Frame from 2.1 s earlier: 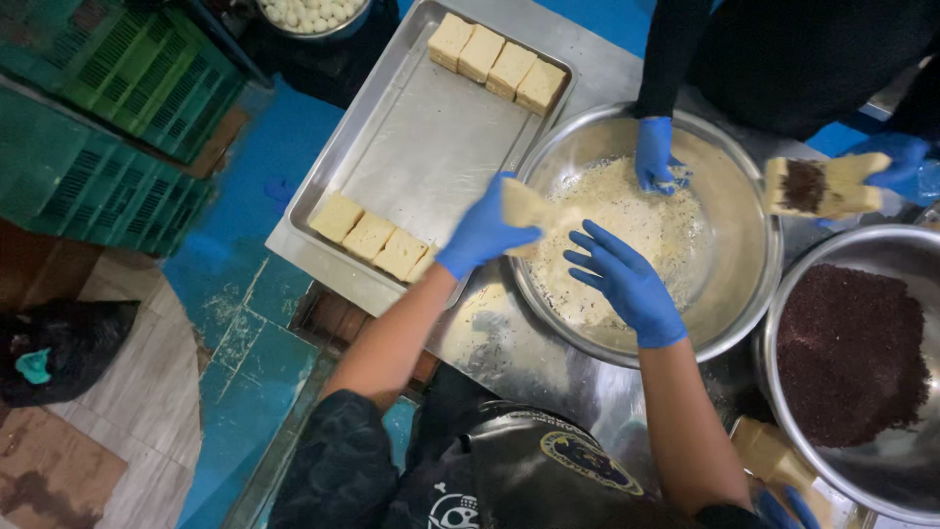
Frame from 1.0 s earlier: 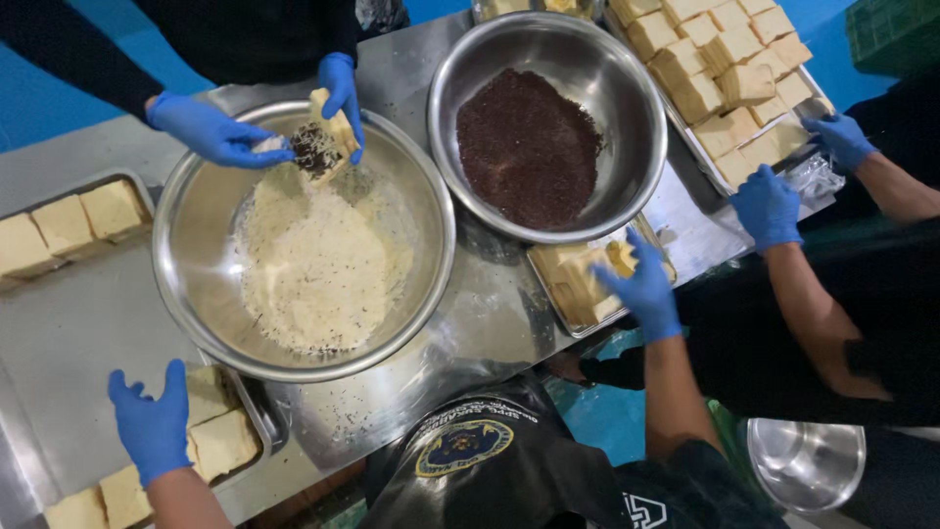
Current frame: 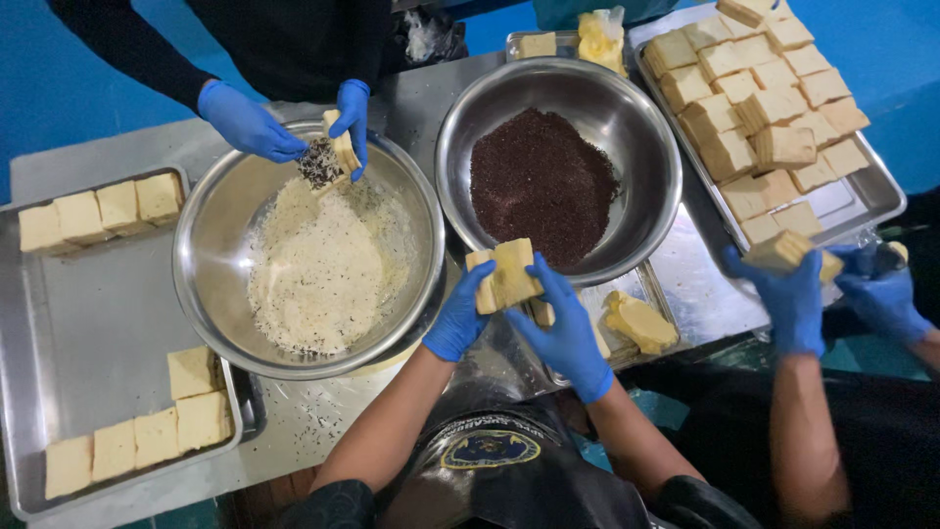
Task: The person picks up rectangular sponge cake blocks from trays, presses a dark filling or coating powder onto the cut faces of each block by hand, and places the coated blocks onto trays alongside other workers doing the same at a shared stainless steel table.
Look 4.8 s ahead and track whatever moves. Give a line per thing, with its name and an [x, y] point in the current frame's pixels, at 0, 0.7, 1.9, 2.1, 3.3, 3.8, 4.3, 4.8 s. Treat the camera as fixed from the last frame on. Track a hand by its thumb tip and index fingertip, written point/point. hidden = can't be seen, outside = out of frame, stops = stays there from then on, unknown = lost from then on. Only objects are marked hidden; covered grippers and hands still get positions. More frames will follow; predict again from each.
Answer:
golden sponge cake block: [504, 275] [470, 250] [524, 214] [523, 213] [391, 238] [284, 292] [316, 283] [335, 284]
left hand: [487, 262]/[498, 252] [429, 238]/[462, 219] [511, 195]/[512, 187] [510, 193]/[512, 185] [363, 231]/[375, 214] [258, 292]/[262, 269] [291, 278]/[300, 258] [315, 264]/[325, 255]
right hand: [511, 315]/[539, 257] [514, 235]/[509, 213] [551, 202]/[544, 202] [548, 200]/[539, 196] [478, 227]/[474, 204] [367, 279]/[368, 251] [385, 273]/[387, 251] [340, 271]/[337, 254]

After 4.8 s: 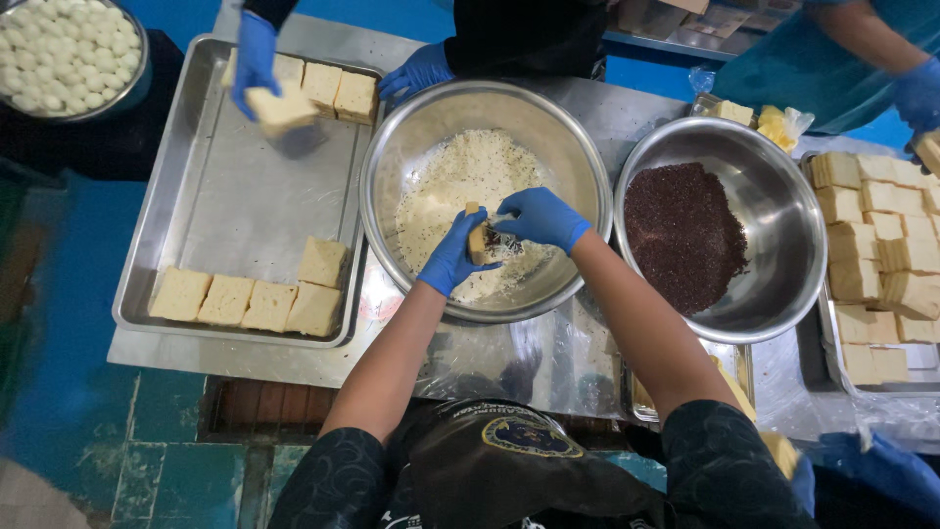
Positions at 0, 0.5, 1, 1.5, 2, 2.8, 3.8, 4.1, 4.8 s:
golden sponge cake block: [486, 240] [491, 236] [493, 235] [484, 234] [474, 227] [282, 245] [283, 255] stops
pale sponge cake block: hidden hidden hidden hidden hidden hidden hidden [687, 371] [633, 292]
left hand: [481, 214]/[481, 209] [473, 212]/[480, 204] [474, 213]/[483, 203] [465, 213]/[476, 204] [497, 231]/[462, 201] [301, 262]/[276, 230] [289, 233]/[254, 217] [380, 211]/[372, 188] [659, 302]/[640, 266]
right hand: [502, 229]/[501, 214] [513, 221]/[508, 215] [512, 211]/[508, 208] [530, 206]/[526, 188] [495, 240]/[487, 227] [531, 245]/[525, 228] [689, 296]/[691, 278] [679, 376]/[737, 360] [628, 359]/[693, 310]

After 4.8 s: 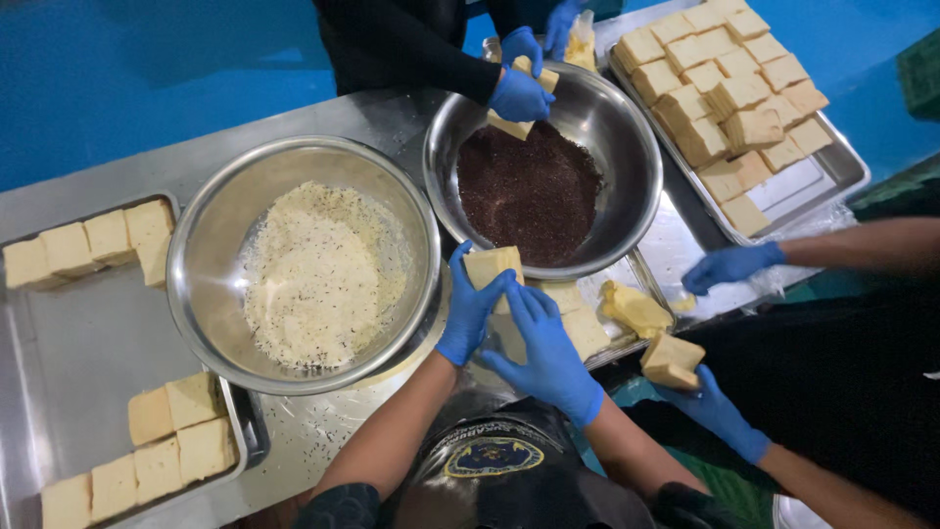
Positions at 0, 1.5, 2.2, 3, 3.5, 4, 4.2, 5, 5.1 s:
pale sponge cake block: [493, 270] [500, 218] [515, 210] [513, 210] [508, 215] [326, 287] [296, 308] [324, 300] [322, 301]
left hand: [507, 275]/[481, 247] [484, 203]/[482, 190] [502, 189]/[498, 181] [499, 189]/[500, 181] [485, 195]/[495, 188] [279, 293]/[289, 271] [243, 320]/[250, 295] [270, 311]/[282, 288] [267, 308]/[284, 286]
right hand: [487, 352]/[515, 279] [549, 202]/[541, 204] [542, 195]/[539, 196] [523, 195]/[521, 196] [540, 179]/[534, 171] [403, 296]/[394, 265] [364, 310]/[349, 251] [373, 270]/[376, 260] [380, 280]/[380, 264]

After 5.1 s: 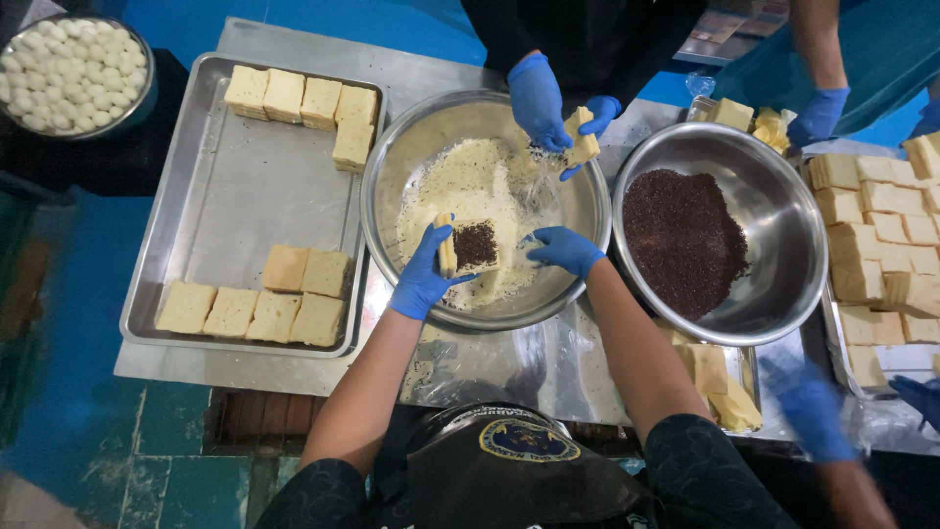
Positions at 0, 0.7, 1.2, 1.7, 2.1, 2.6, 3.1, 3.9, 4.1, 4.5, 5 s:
pale sponge cake block: [467, 245] [484, 245] [482, 244] [481, 244] [483, 242] [491, 245] [472, 230] [233, 246] [242, 257] [240, 263] [251, 262]
left hand: [446, 228]/[455, 217] [468, 225]/[467, 219] [469, 220]/[470, 215] [470, 221]/[471, 211] [466, 222]/[468, 213] [482, 222]/[479, 211] [497, 242]/[441, 204] [270, 257]/[210, 226] [275, 271]/[224, 237] [263, 263]/[224, 225] [261, 243]/[231, 219]
right hand: [524, 253]/[524, 240] [508, 227]/[498, 215] [502, 238]/[492, 230] [501, 244]/[488, 237] [503, 230]/[495, 223] [521, 240]/[507, 234] [501, 243]/[490, 228] [527, 256]/[512, 246] [536, 256]/[520, 249] [534, 259]/[520, 251] [597, 274]/[585, 262]

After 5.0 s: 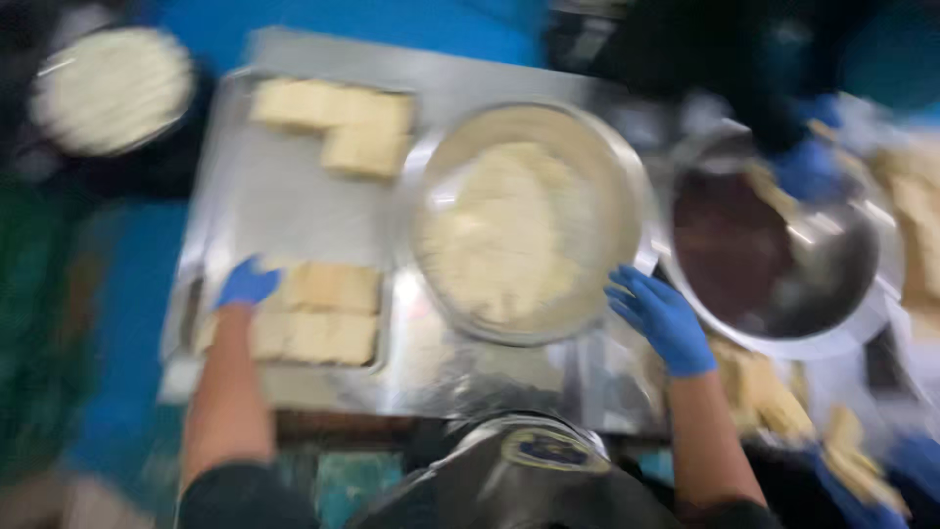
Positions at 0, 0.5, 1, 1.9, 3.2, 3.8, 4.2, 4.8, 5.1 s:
sponge cake block: hidden [734, 372] [737, 338] [663, 271] [713, 260] [710, 261] [706, 259] [523, 223] [514, 240]
left hand: [295, 259]/[265, 235] [489, 254]/[479, 223] [732, 354]/[720, 319] [641, 251]/[657, 242] [719, 235]/[708, 233] [715, 234]/[708, 235] [703, 229]/[707, 235] [498, 202]/[507, 194] [489, 219]/[498, 212]
right hand: [638, 286]/[624, 271] [706, 379]/[779, 361] [707, 370]/[793, 336] [695, 287]/[699, 262] [743, 261]/[733, 258] [730, 256]/[721, 252] [763, 250]/[751, 243] [552, 292]/[546, 257] [536, 297]/[538, 265]

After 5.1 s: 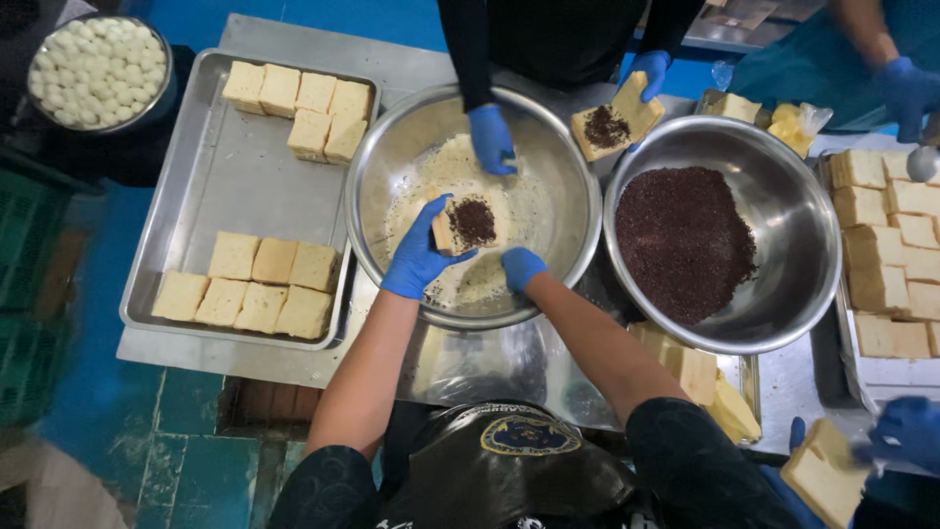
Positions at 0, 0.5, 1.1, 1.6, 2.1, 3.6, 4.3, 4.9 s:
sponge cake block: [466, 225] [485, 237] [486, 241] [486, 240] [480, 240] [187, 239] [198, 245] [198, 245]
left hand: [439, 202]/[453, 198] [472, 210]/[487, 214] [473, 211]/[484, 215] [472, 212]/[486, 216] [471, 208]/[483, 211] [227, 245]/[191, 225] [196, 206]/[157, 195] [569, 304]/[574, 266]
right hand: [495, 287]/[500, 255] [517, 227]/[512, 211] [499, 217]/[498, 208] [504, 211]/[503, 200] [514, 228]/[501, 223] [527, 261]/[518, 246] [676, 294]/[677, 274] [682, 377]/[755, 359]

